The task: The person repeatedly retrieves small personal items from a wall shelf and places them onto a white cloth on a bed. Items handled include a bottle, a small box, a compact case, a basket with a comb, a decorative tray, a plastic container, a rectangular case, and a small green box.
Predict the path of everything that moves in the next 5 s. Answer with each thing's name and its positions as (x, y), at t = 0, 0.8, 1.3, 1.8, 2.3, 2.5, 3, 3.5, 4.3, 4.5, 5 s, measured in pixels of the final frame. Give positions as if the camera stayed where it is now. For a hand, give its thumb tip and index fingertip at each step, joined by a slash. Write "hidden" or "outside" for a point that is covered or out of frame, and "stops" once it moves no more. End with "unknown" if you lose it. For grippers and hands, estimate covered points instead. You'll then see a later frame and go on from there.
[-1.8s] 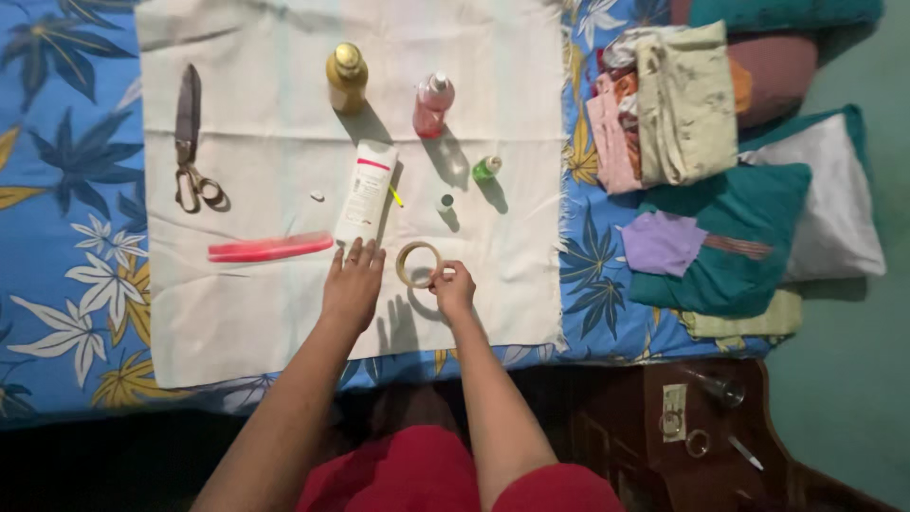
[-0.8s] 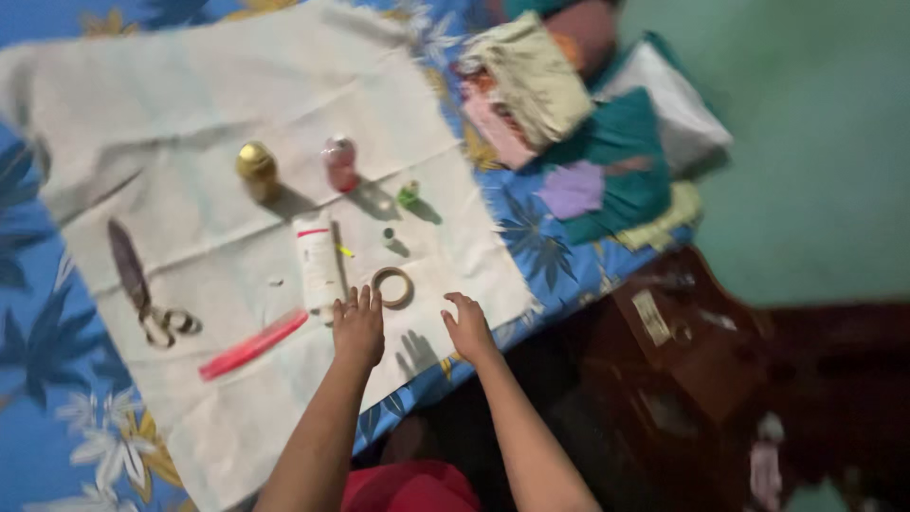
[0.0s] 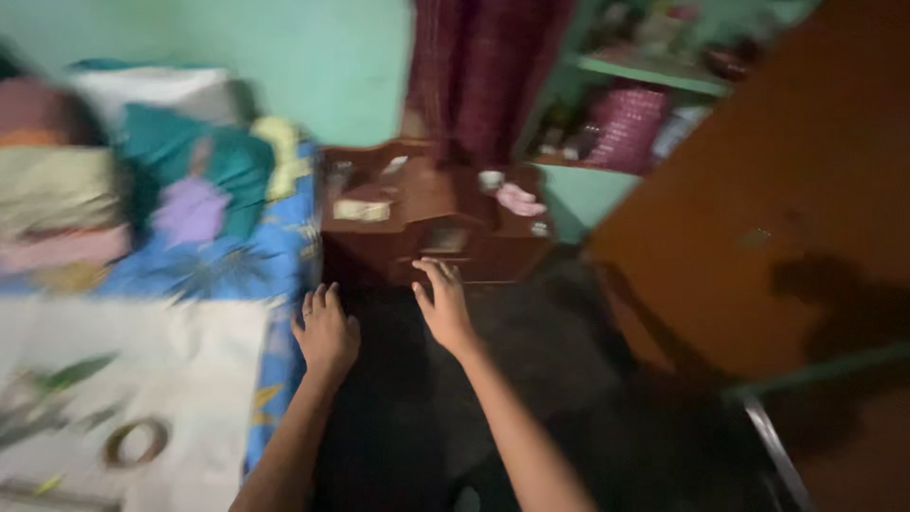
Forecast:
plastic-wrapped bottle with yellow cap: hidden outside outside outside outside outside outside (697, 20) (668, 25) (656, 48) (600, 65)
left hand: (350, 322)/(331, 286) (682, 216)/(678, 180) (776, 150)/(787, 109) (826, 114)/(842, 76) (829, 60)/(833, 30) (838, 35)/(835, 15) outside outside outside outside outside
right hand: (415, 284)/(416, 263) (754, 205)/(762, 185) (826, 151)/(835, 132) (888, 99)/(906, 74) (884, 51)/(895, 33) (881, 34)/(890, 14) outside outside outside outside outside

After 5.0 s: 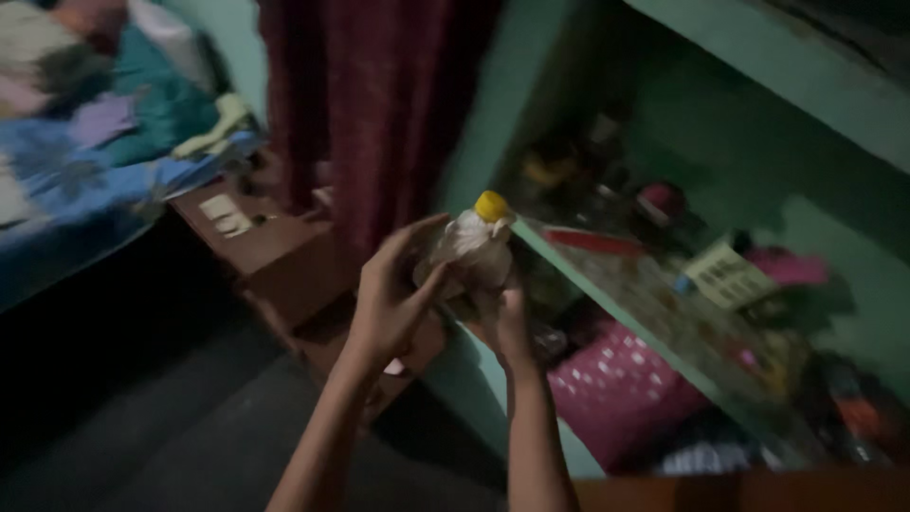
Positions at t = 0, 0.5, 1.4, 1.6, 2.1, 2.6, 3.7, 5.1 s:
plastic-wrapped bottle with yellow cap: (473, 249) (126, 224) outside outside outside outside outside outside
left hand: (450, 268)/(446, 215) outside outside outside outside outside outside outside
right hand: (472, 277)/(472, 244) (27, 273)/(44, 232) outside outside outside outside outside outside

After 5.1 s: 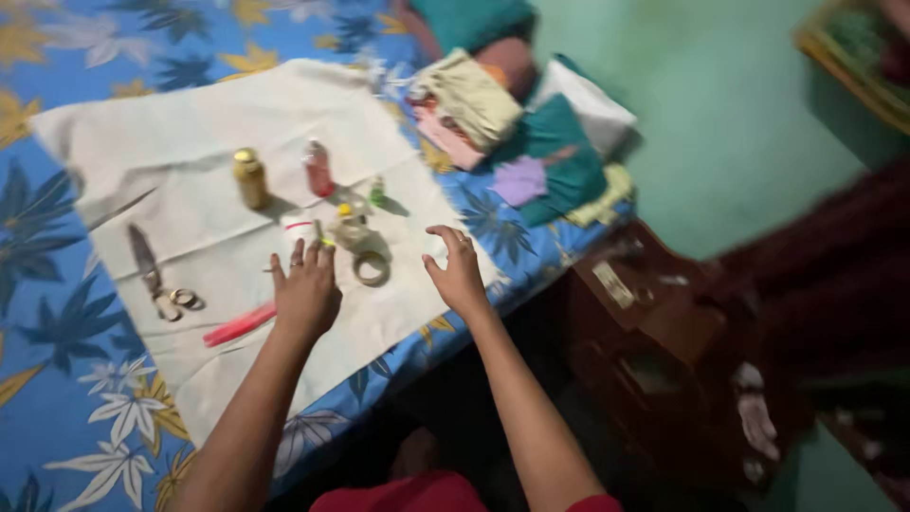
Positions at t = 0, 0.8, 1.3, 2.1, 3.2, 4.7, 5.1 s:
left hand: (324, 283)/(326, 246) (634, 370)/(655, 323) outside outside outside outside outside
right hand: (424, 257)/(428, 228) (759, 427)/(781, 404) outside outside outside outside outside

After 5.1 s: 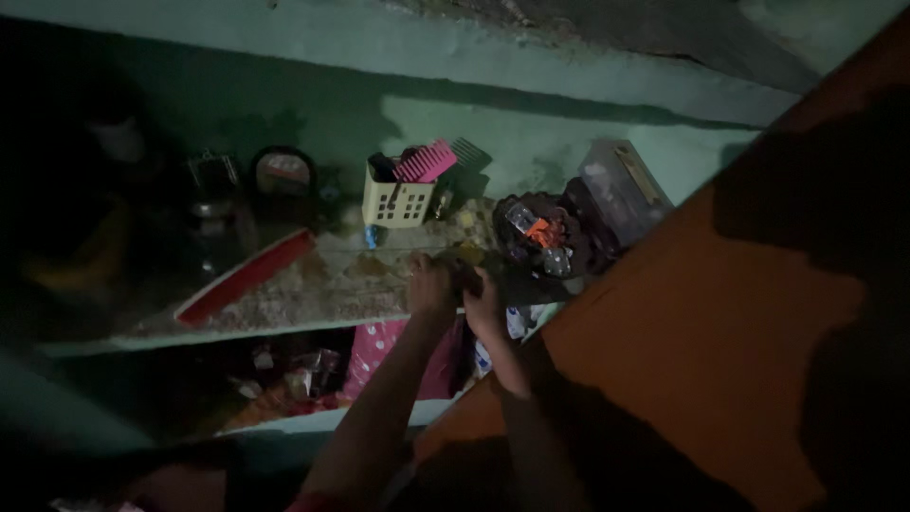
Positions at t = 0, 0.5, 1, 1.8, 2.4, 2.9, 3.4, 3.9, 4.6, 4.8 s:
yellow-orange blister pack with pink device: (461, 265) (435, 259) (280, 312) hidden hidden hidden hidden hidden hidden hidden
left hand: (455, 288)/(443, 267) (425, 282)/(412, 264) (260, 417)/(246, 405) unknown
right hand: (464, 285)/(469, 270) (457, 282)/(466, 268) (296, 368)/(292, 347) unknown

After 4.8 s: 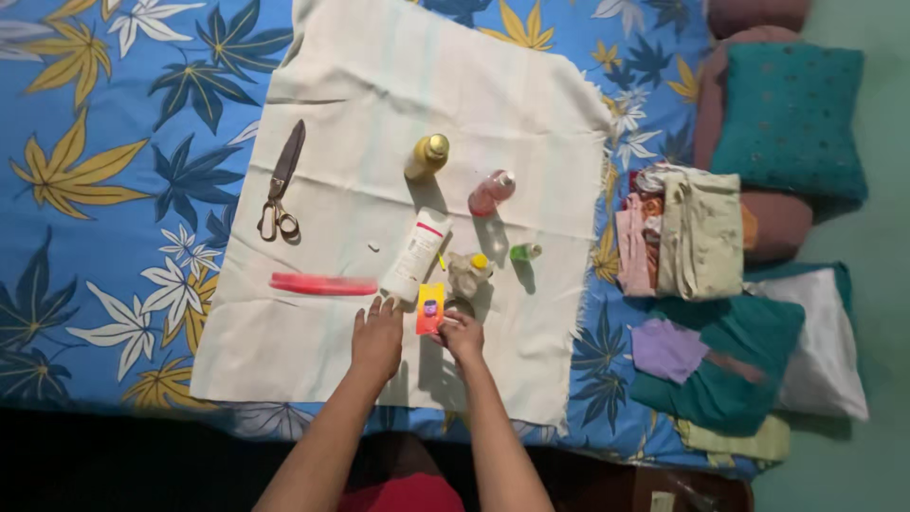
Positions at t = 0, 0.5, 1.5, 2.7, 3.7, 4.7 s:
left hand: (392, 332)/(398, 307) (394, 340)/(403, 309) (404, 354)/(426, 322) outside outside outside
right hand: (441, 325)/(444, 314) (437, 344)/(439, 328) (488, 404)/(497, 382) outside unknown

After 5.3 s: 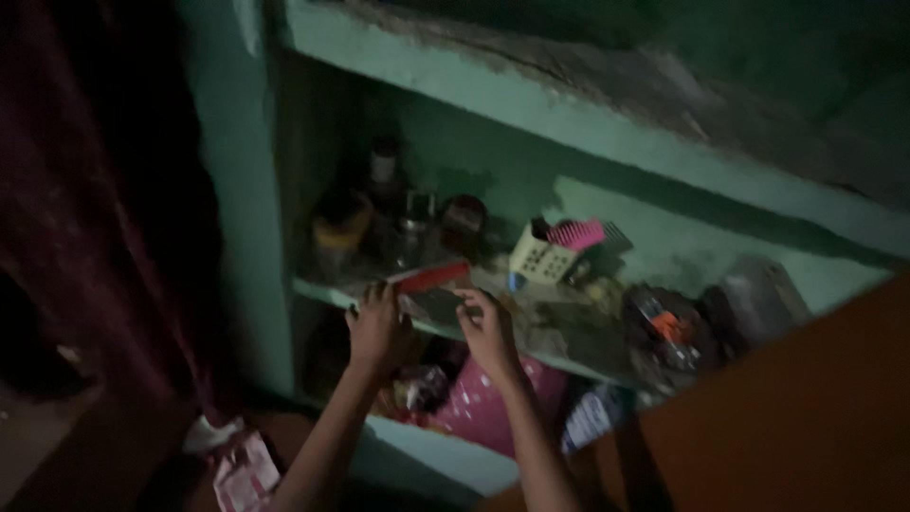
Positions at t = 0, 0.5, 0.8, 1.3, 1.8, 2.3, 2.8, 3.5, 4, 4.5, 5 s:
dark maroon compact mirror case: (462, 222) (466, 231) (464, 239) (457, 249) (456, 256) (454, 240) (381, 245) (27, 371) outside outside outside
left hand: (405, 315)/(393, 281) (460, 249)/(451, 212) (457, 224)/(452, 208) (455, 236)/(443, 228) (442, 227)/(435, 214) (428, 227)/(431, 213) (329, 279)/(327, 245) outside unknown
right hand: (460, 306)/(457, 292) (474, 228)/(472, 230) (473, 232)/(473, 215) (476, 204)/(473, 209) (474, 230)/(473, 225) (471, 249)/(473, 236) (405, 288)/(413, 254) outside unknown

